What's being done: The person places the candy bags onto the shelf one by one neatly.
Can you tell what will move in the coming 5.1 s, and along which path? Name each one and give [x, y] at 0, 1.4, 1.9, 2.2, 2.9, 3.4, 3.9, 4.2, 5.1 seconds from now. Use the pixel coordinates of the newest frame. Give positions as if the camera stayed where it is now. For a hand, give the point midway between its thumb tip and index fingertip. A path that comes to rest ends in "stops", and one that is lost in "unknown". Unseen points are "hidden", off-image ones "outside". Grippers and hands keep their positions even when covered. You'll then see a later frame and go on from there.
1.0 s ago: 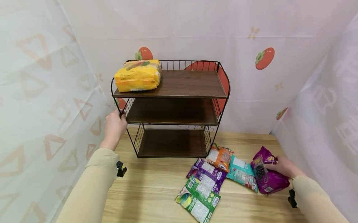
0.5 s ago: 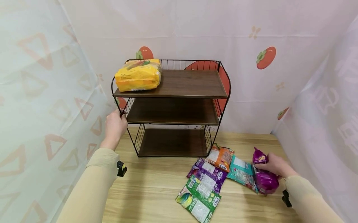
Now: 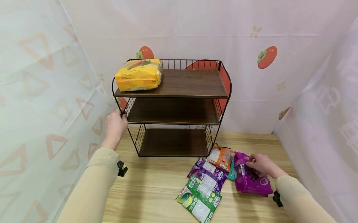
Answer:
large magenta Lot 100 candy bag: [251, 175] [251, 175] [250, 175] [250, 175] [250, 176] [248, 175] [244, 169] [243, 163] [242, 153]
right hand: [247, 165] [260, 173] [259, 176] [260, 171] [260, 170] [256, 167] [250, 161] [250, 155] [251, 145]

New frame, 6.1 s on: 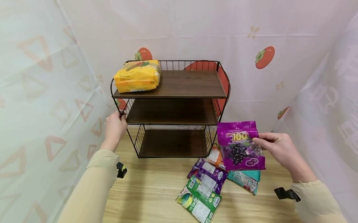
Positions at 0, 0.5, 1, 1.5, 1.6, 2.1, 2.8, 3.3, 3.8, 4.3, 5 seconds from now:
large magenta Lot 100 candy bag: [241, 146] [234, 144] [230, 142] [226, 140] [225, 139] [219, 134] [214, 125] [211, 116] [209, 107] [208, 102] [208, 94]
right hand: [253, 139] [247, 136] [243, 133] [239, 130] [238, 129] [233, 124] [229, 113] [226, 104] [225, 94] [224, 89] [225, 78]

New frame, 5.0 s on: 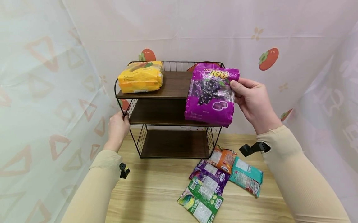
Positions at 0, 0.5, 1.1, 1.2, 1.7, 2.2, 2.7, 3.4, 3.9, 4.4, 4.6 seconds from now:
large magenta Lot 100 candy bag: [211, 95] [209, 89] [208, 87] [208, 87] [205, 83] stops
right hand: [228, 80] [226, 73] [224, 70] [223, 70] [222, 67] [227, 67] [236, 69] [215, 94] [201, 102] stops

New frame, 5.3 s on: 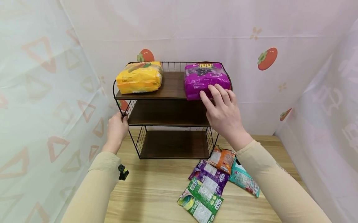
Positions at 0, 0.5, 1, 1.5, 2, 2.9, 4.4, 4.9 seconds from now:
right hand: [203, 98] [202, 95] [202, 94] [203, 95] [215, 91] [223, 106] [220, 113] [220, 113]

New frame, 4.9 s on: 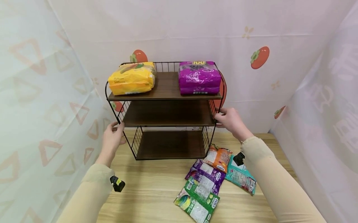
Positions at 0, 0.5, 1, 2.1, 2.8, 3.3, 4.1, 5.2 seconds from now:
green Fox's candy bag: [197, 201] [197, 201] [197, 201] [197, 201] [199, 202] [199, 203] [193, 198] [183, 185]
left hand: [116, 122] [123, 138] [136, 151] [176, 184] [181, 195] [179, 197] [176, 188] [172, 169]

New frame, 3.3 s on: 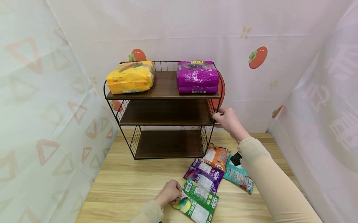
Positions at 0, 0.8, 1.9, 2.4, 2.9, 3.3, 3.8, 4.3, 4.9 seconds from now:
green Fox's candy bag: [197, 202] [191, 197] [181, 184] [179, 186] [173, 183] [172, 180] [170, 180] stops
left hand: [177, 196] [174, 187] [171, 168] [175, 169] [174, 170] [170, 167] [164, 167] [163, 173] [161, 181]

